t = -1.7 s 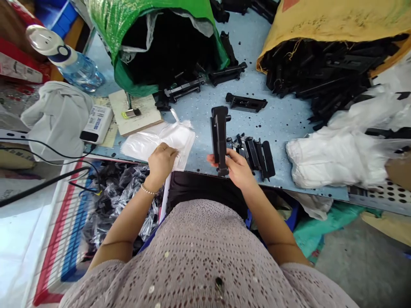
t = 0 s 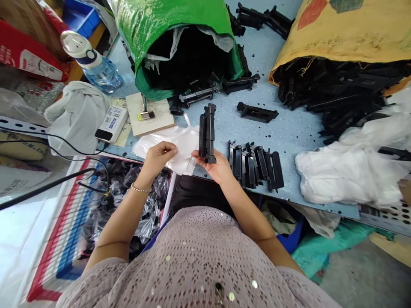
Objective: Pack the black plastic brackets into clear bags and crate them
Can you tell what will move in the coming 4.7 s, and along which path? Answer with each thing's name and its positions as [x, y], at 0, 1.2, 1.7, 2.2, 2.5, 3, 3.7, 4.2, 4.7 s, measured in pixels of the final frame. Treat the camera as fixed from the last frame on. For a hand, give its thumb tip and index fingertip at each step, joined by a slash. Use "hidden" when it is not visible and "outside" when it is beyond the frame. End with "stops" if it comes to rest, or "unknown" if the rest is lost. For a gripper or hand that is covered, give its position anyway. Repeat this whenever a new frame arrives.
black plastic bracket: [207, 134] [190, 155] hidden hidden hidden hidden hidden hidden hidden
black plastic bracket: [235, 161] [235, 161] [233, 162] [226, 162] [220, 154] [191, 146] [192, 160] hidden hidden
clear plastic bag: [182, 154] [188, 149] [140, 220] hidden hidden hidden hidden hidden hidden
clear plastic bag: hidden hidden hidden hidden hidden [177, 152] [189, 153] [136, 222] hidden
left hand: [177, 150]/[176, 150] [184, 175]/[200, 162] [137, 227]/[137, 227] [134, 190]/[130, 189] [186, 155]/[185, 157] [171, 150]/[175, 150] [185, 179]/[202, 165] [146, 214]/[141, 214] [143, 186]/[139, 190]
right hand: [206, 147]/[200, 149] [196, 164]/[196, 171] [232, 168]/[233, 162] [231, 171]/[234, 162] [225, 165]/[225, 157] [190, 152]/[191, 150] [195, 166]/[192, 168] [236, 172]/[233, 165] [245, 177]/[250, 176]

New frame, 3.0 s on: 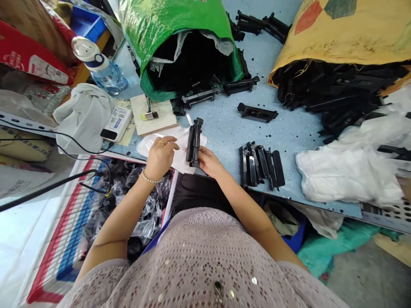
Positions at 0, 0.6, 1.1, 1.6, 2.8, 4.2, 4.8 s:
black plastic bracket: [194, 143] [195, 157] hidden hidden hidden hidden hidden
black plastic bracket: [247, 166] [247, 166] [247, 166] [249, 165] [197, 162] hidden hidden
black plastic bracket: [263, 163] [263, 163] [263, 163] [263, 163] [263, 163] [254, 161] [204, 145]
clear plastic bag: [180, 150] [192, 150] [139, 219] hidden hidden hidden hidden
left hand: [174, 148]/[178, 148] [188, 175]/[205, 161] [149, 211]/[144, 211] [146, 184]/[142, 188] [168, 144]/[178, 132] unknown
right hand: [193, 150]/[194, 148] [198, 163]/[195, 166] [238, 169]/[235, 163] [247, 175]/[252, 175] [197, 166]/[193, 168] [259, 168]/[261, 162] [205, 157]/[200, 155]

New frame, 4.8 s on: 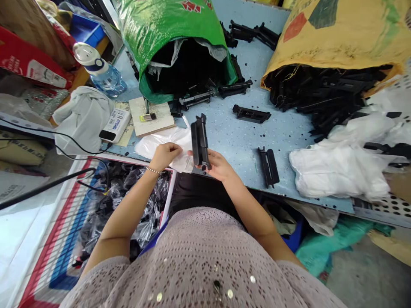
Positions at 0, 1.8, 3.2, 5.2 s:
black plastic bracket: [268, 167] [262, 167] [187, 161] hidden
right hand: [201, 155]/[197, 155] [277, 167]/[271, 158] [196, 173]/[188, 174] [248, 117]/[251, 112]

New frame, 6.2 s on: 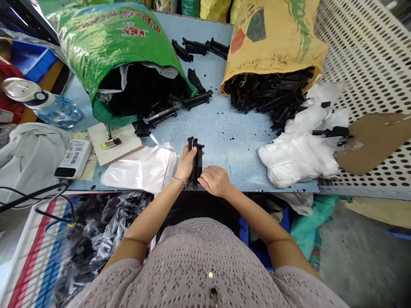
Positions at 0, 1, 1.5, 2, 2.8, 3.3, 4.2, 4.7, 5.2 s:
black plastic bracket: [205, 174] [224, 173] stops
black plastic bracket: [197, 100] [196, 153] [196, 154] [206, 166] [214, 166] [222, 166] stops
black plastic bracket: hidden hidden hidden hidden [202, 155] [186, 148] hidden hidden [210, 167]
black plastic bracket: hidden hidden hidden hidden hidden hidden [226, 125] [199, 158] [186, 137]
right hand: [198, 178]/[203, 179] [208, 129]/[205, 137] [197, 174]/[201, 172] [239, 101]/[244, 97] [206, 134]/[208, 141] [204, 148]/[206, 156] [228, 147]/[223, 143] [207, 139]/[206, 144] [213, 145]/[211, 149]

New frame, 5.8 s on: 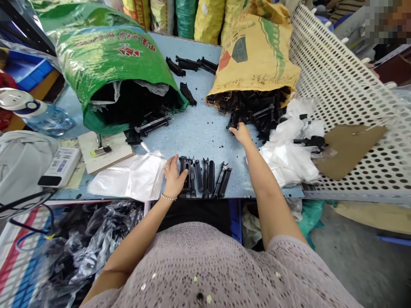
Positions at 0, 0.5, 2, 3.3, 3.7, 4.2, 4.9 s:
black plastic bracket: [184, 175] hidden [185, 171] [185, 171] [185, 171] [186, 176] [169, 161]
black plastic bracket: [235, 120] [190, 164] [179, 175] [155, 181] [146, 187] hidden hidden
clear plastic bag: hidden hidden hidden [138, 177] [143, 181] [89, 285] hidden
left hand: [185, 171]/[177, 156] [182, 148]/[195, 144] [167, 169]/[170, 161] [121, 178]/[133, 165] [144, 209]/[158, 189] [96, 282]/[94, 283] [132, 196]/[135, 192]
right hand: [230, 129]/[235, 126] [197, 182]/[194, 184] [186, 195]/[187, 174] [159, 188]/[150, 196] [152, 190]/[148, 194] [190, 168]/[175, 165] [175, 171]/[173, 168]

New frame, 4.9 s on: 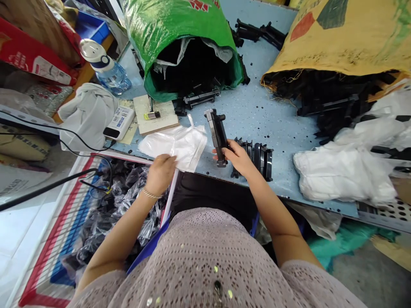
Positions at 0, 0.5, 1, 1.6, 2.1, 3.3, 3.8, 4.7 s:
black plastic bracket: [244, 150] [244, 150] [244, 150] [244, 150] [244, 150] [234, 157] [223, 149] [193, 158]
black plastic bracket: [217, 137] [199, 135] [199, 142] [201, 145] [203, 154] hidden hidden hidden
clear plastic bag: hidden [186, 154] [187, 156] [185, 151] [189, 149] [128, 205] hidden hidden
left hand: [174, 162]/[175, 160] [183, 148]/[183, 150] [187, 152]/[182, 150] [174, 143]/[180, 135] [179, 157]/[190, 139] [140, 184]/[140, 188] [186, 150]/[184, 153] [171, 144]/[180, 132]
right hand: [222, 148]/[217, 145] [200, 144]/[196, 145] [201, 152]/[195, 151] [205, 154]/[198, 155] [204, 158]/[197, 165] [238, 165]/[240, 157] [222, 159]/[221, 154] [196, 166]/[193, 167]

